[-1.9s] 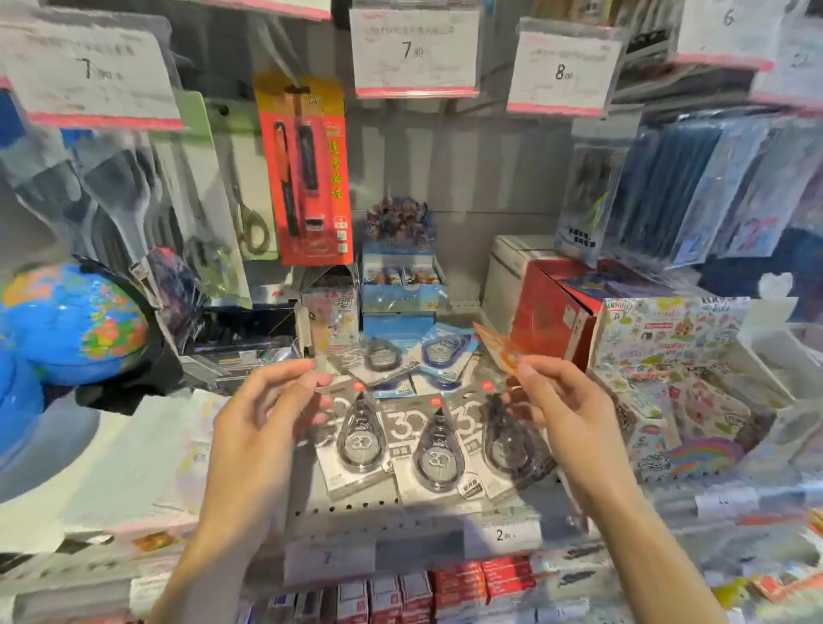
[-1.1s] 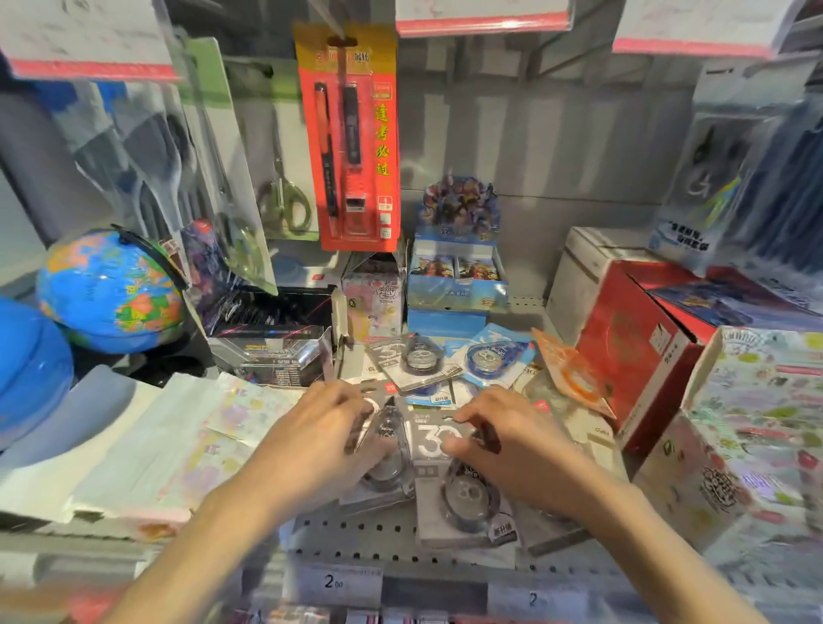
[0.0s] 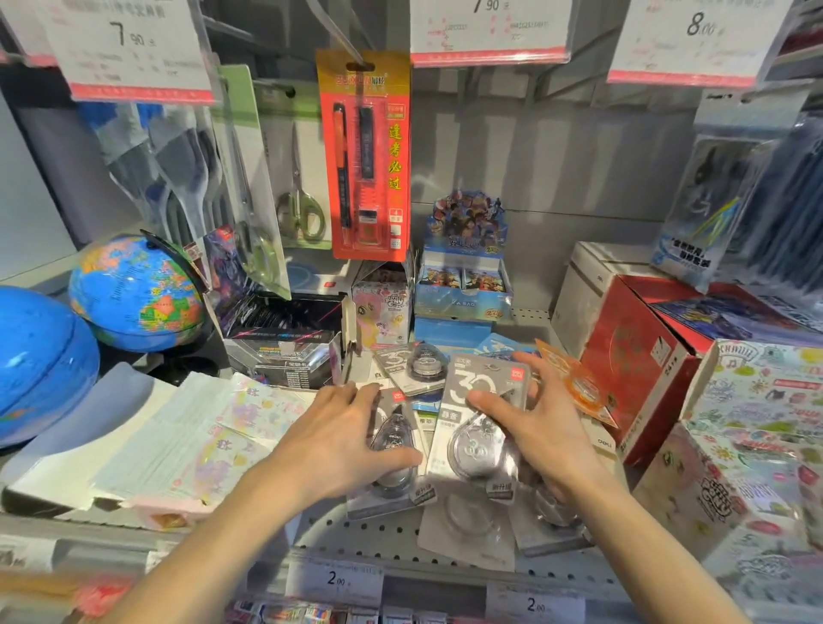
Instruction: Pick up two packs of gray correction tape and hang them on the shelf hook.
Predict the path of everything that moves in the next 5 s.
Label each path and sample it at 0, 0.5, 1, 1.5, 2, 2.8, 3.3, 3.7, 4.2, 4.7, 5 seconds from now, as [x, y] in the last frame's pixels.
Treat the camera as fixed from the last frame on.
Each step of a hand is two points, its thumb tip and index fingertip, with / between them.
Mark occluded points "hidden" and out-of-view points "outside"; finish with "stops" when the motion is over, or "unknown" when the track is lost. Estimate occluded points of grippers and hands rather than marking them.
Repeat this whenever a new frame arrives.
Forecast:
gray correction tape pack: [476, 426] [477, 433] [467, 417] [466, 382] [696, 278] outside outside outside outside outside [770, 139]
gray correction tape pack: [392, 453] [386, 458] [389, 428] [389, 382] [520, 274] outside outside outside outside [805, 68] [795, 76]
left hand: [424, 453]/[378, 378] [419, 458]/[382, 366] [409, 419]/[379, 372] [398, 409]/[385, 352] [518, 308]/[504, 244] outside outside outside outside [760, 111]/[735, 37] [750, 111]/[721, 68]
right hand: [466, 398]/[507, 352] [471, 439]/[486, 368] [460, 427]/[485, 376] [480, 393]/[490, 345] [680, 305]/[681, 246] outside outside outside outside [790, 138]/[804, 105] [720, 138]/[725, 130]

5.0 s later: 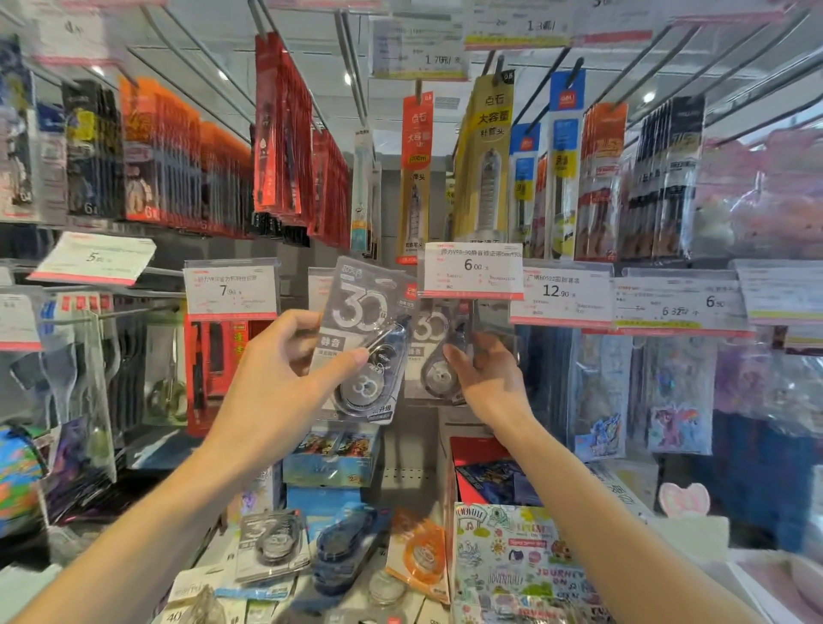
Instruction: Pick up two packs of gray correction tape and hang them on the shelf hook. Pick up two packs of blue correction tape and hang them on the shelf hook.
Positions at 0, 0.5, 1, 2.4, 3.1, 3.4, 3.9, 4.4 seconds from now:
gray correction tape pack: [361, 340] [410, 384] [450, 393] [457, 366] [439, 351] [438, 349] stops
left hand: [366, 351]/[348, 328] [400, 392]/[390, 368] [425, 377]/[418, 355] [403, 328]/[408, 308] [433, 366]/[413, 321] [435, 366]/[414, 321] [403, 412]/[400, 398] [328, 576]/[329, 558]
right hand: [447, 343]/[469, 332] [476, 388]/[469, 381] [471, 420]/[488, 380] [475, 374]/[505, 322] [452, 364]/[470, 321] [449, 372]/[469, 330] [523, 416]/[518, 408] [515, 567]/[504, 564]

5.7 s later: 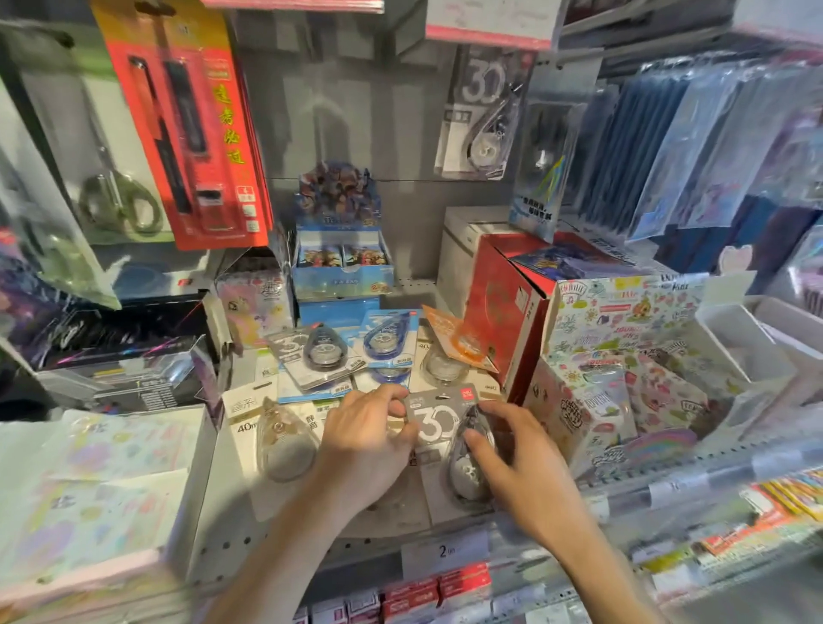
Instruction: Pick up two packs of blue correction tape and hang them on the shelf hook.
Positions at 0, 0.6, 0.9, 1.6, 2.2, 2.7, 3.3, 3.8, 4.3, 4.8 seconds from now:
gray correction tape pack: [453, 450] [426, 417] [357, 376] [212, 361] [207, 367] [236, 354] [396, 257] [602, 127] outside outside
gray correction tape pack: [316, 354] [316, 354] [316, 354] [311, 356] [306, 366] [347, 333] [534, 270] [706, 199] [694, 152] [675, 90]
left hand: [414, 414]/[410, 386] [390, 374]/[391, 355] [355, 408]/[335, 358] [210, 395]/[178, 348] [205, 398]/[179, 362] [229, 394]/[208, 355] [389, 306]/[363, 256] [577, 180]/[554, 108] [656, 65]/outside [593, 69]/outside
right hand: [468, 429]/[476, 399] [448, 400]/[460, 354] [385, 363]/[398, 322] [312, 338]/[343, 344] [296, 373]/[318, 327] [356, 347]/[369, 316] [541, 293]/[549, 253] [689, 234]/[698, 192] [676, 185]/[679, 137] [656, 122]/[674, 70]

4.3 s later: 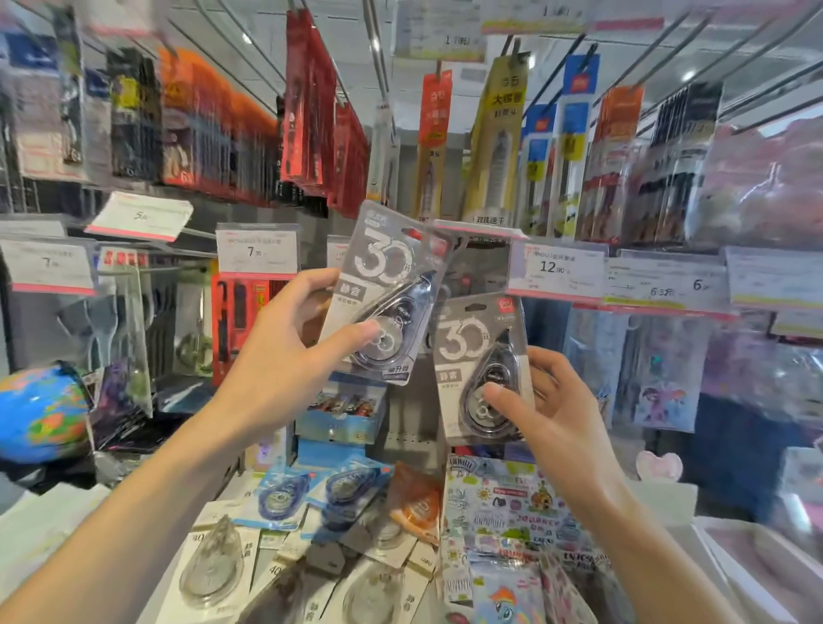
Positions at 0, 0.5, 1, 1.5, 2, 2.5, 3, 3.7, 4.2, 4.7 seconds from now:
gray correction tape pack: [385, 293] [381, 289] [374, 295] [378, 316] [442, 352] [475, 362] [460, 332] [454, 336] [447, 327] [445, 324]
gray correction tape pack: [482, 368] [459, 329] [453, 330] [449, 325] [437, 321] [421, 316] hidden hidden hidden hidden
left hand: [380, 326]/[362, 278] [371, 321]/[355, 273] [368, 324]/[352, 276] [369, 344]/[354, 307] [430, 373]/[424, 332] [427, 279]/[419, 230] [422, 245]/[431, 223] [412, 255]/[427, 228] [417, 340]/[412, 306] [425, 327]/[414, 296]
right hand: [486, 389]/[506, 353] [464, 345]/[493, 311] [459, 334]/[493, 296] [454, 330]/[477, 306] [468, 372]/[470, 356] [501, 379]/[507, 347] [486, 348]/[500, 313] [480, 342]/[494, 313] [470, 335]/[486, 297] [455, 332]/[478, 292]

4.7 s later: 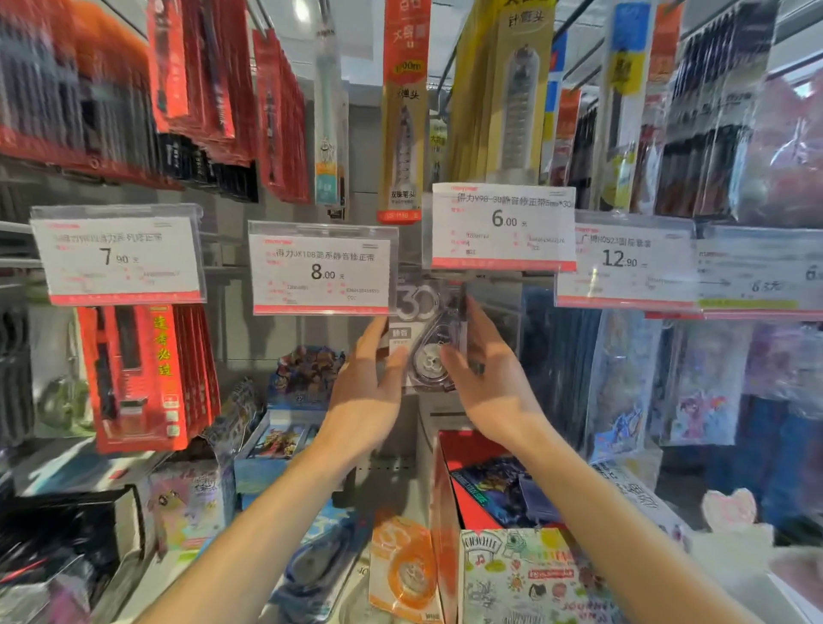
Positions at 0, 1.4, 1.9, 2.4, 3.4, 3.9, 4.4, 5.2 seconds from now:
blue correction tape pack: [315, 556] [315, 556] [315, 556] [312, 555] [303, 538] [189, 521] [123, 542] [166, 550]
blue correction tape pack: [206, 608] [206, 608] [206, 608] [206, 608] [206, 608] [206, 608] [201, 595] [231, 546]
left hand: [402, 343]/[383, 301] outside outside [207, 560]/[217, 550] [244, 560]/[258, 529] [126, 568]/[129, 511] [61, 590]/[64, 532] [103, 597]/[107, 543]
right hand: [443, 346]/[467, 291] outside outside [312, 566]/[316, 575] [297, 569]/[321, 532] [207, 542]/[208, 520] outside/[198, 609] [192, 615]/[258, 517]

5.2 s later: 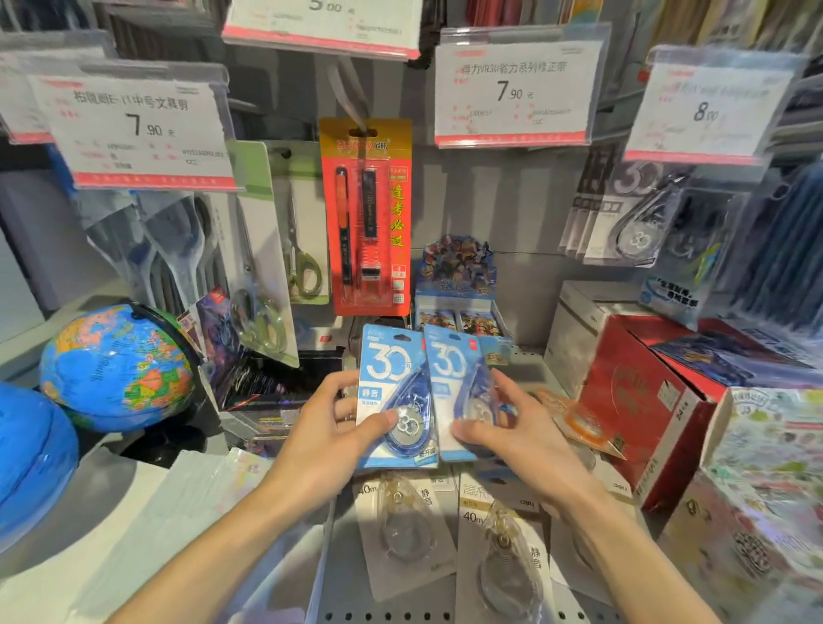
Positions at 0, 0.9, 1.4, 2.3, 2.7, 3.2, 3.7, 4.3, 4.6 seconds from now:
blue correction tape pack: [396, 396] [454, 365] [640, 317] [730, 171] [703, 157] [668, 168] [633, 209] [703, 263] [729, 268]
blue correction tape pack: [463, 394] [565, 379] outside outside outside outside [760, 211] outside outside
left hand: [391, 420]/[377, 383] [455, 407]/[435, 340] [705, 370]/[699, 298] outside outside outside/[776, 70] [718, 242]/[720, 154] [810, 292]/[755, 234] outside/[812, 211]
right hand: [457, 437]/[476, 374] [583, 423]/[579, 366] outside outside outside outside [717, 226]/[734, 183] outside/[820, 254] outside

